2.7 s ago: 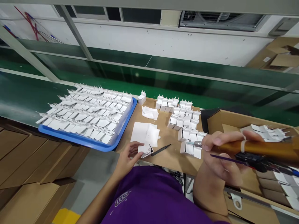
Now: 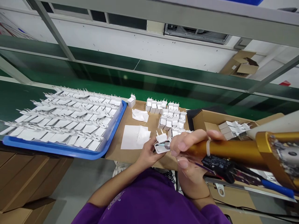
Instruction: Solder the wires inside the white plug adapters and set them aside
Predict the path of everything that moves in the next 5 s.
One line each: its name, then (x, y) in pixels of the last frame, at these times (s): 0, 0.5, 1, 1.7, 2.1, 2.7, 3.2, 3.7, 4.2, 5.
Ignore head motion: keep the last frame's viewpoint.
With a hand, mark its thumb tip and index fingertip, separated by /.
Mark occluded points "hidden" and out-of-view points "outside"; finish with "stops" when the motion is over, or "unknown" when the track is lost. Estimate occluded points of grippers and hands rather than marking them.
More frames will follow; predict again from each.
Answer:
gold dispensing tool with needle tip: (232, 151) (230, 149) (228, 151) (217, 141) (219, 140) (222, 139) (223, 140) (222, 139) (218, 138) (218, 139)
white plug adapter: (162, 146) (162, 144) (149, 141) (145, 145) (147, 145) (147, 147) (149, 145) (149, 145) (138, 151) (139, 151)
left hand: (169, 152)/(165, 141) (169, 150)/(165, 140) (154, 145)/(153, 137) (151, 149)/(149, 146) (151, 150)/(150, 144) (149, 156)/(150, 144) (152, 155)/(151, 142) (148, 152)/(149, 142) (138, 158)/(137, 149) (138, 154)/(142, 138)
right hand: (179, 158)/(212, 133) (179, 158)/(210, 132) (206, 159)/(218, 134) (198, 148)/(216, 128) (199, 147)/(217, 128) (200, 148)/(218, 126) (199, 148)/(217, 126) (200, 147)/(218, 127) (198, 143)/(217, 126) (199, 144)/(217, 126)

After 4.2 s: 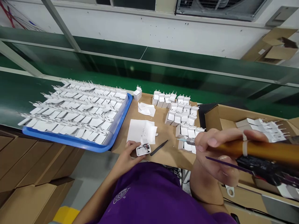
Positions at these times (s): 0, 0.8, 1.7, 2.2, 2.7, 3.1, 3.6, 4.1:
gold dispensing tool with needle tip: (256, 150) (254, 150) (258, 149) (268, 152) (284, 157) (283, 152) (274, 152) (265, 151)
white plug adapter: (143, 149) (144, 150) (150, 152) (145, 133) (143, 91) (142, 96) stops
white plug adapter: (156, 99) (156, 99) (156, 99) (156, 99) (156, 99) (157, 97) (155, 138) (149, 150)
left hand: (143, 154)/(143, 144) (143, 150)/(147, 134) (151, 152)/(151, 147) (149, 133)/(146, 126) (144, 95)/(141, 87) (156, 105)/(156, 90) (150, 144)/(158, 128) (149, 155)/(150, 140)
right hand: (220, 152)/(254, 131) (221, 152)/(254, 132) (222, 152)/(255, 131) (223, 153)/(252, 132) (226, 155)/(255, 135) (226, 153)/(251, 132) (226, 153)/(253, 131) (222, 152)/(254, 132)

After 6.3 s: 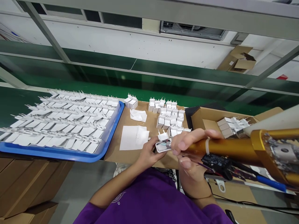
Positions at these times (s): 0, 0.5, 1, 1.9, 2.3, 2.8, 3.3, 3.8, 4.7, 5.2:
gold dispensing tool with needle tip: (231, 148) (230, 147) (227, 148) (220, 138) (221, 137) (220, 138) (222, 138) stops
white plug adapter: (163, 144) (164, 144) (152, 141) (147, 147) (144, 148) (141, 149) (142, 150) (145, 156) (149, 159) (152, 158)
black tweezers: (152, 152) (152, 152) (152, 152) (152, 152) (152, 152) (152, 152) (152, 152) (154, 150) (155, 147) (156, 152)
left hand: (167, 150)/(166, 142) (169, 150)/(167, 142) (155, 146)/(153, 136) (150, 147)/(150, 140) (145, 152)/(145, 143) (146, 149)/(143, 142) (142, 154)/(145, 136) (148, 157)/(148, 151) (155, 159)/(155, 154) (152, 159)/(151, 150)
right hand: (180, 159)/(210, 133) (180, 159)/(207, 132) (195, 162)/(211, 130) (193, 143)/(213, 124) (194, 143)/(214, 123) stops

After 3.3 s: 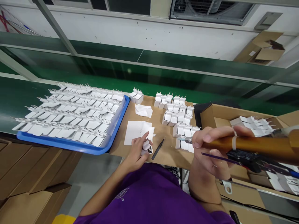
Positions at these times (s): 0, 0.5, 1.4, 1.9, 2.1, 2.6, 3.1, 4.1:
gold dispensing tool with needle tip: (250, 145) (250, 144) (253, 144) (253, 145) (254, 145) (262, 146) (276, 147) (273, 143)
white plug adapter: (147, 147) (150, 152) (154, 155) (157, 155) (157, 154) (147, 105) (146, 93) (145, 96)
black tweezers: (158, 149) (159, 148) (162, 145) (164, 153) stops
left hand: (147, 150)/(150, 133) (152, 153)/(153, 148) (160, 157)/(160, 152) (157, 156)/(156, 146) (155, 156)/(154, 148) (149, 108)/(142, 106) (146, 96)/(142, 88) (159, 105)/(157, 94)
right hand: (211, 147)/(240, 127) (210, 148)/(243, 127) (211, 147)/(240, 125) (212, 147)/(241, 125) (211, 147)/(241, 127) (213, 147)/(239, 126) (216, 146)/(239, 127) (217, 144)/(238, 126)

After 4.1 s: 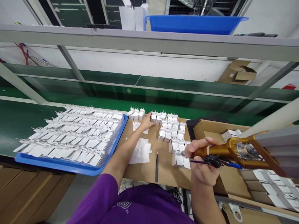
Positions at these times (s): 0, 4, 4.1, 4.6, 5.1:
gold dispensing tool with needle tip: (231, 151) hidden (222, 161) (219, 157) (219, 156)
white plug adapter: (153, 118) (155, 153) (152, 155) (150, 158) (152, 157)
left hand: (155, 122)/(152, 112) (161, 156)/(158, 150) (158, 155)/(156, 150) (155, 158)/(156, 152) (155, 164)/(155, 155)

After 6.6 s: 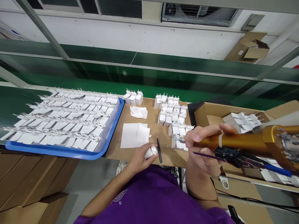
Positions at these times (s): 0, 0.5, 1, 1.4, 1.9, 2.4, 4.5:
gold dispensing tool with needle tip: (242, 142) (242, 142) (256, 148) (255, 143) (248, 142) (244, 142) hidden
white plug adapter: (151, 152) (151, 148) (146, 99) (143, 100) stops
white plug adapter: (158, 101) (158, 101) (158, 101) (159, 100) (154, 113) (150, 153) (167, 144)
left hand: (155, 154)/(157, 147) (154, 147)/(151, 140) (149, 100)/(146, 96) (156, 106)/(154, 90) (154, 121)/(153, 108) (153, 163)/(154, 145) (173, 149)/(168, 138)

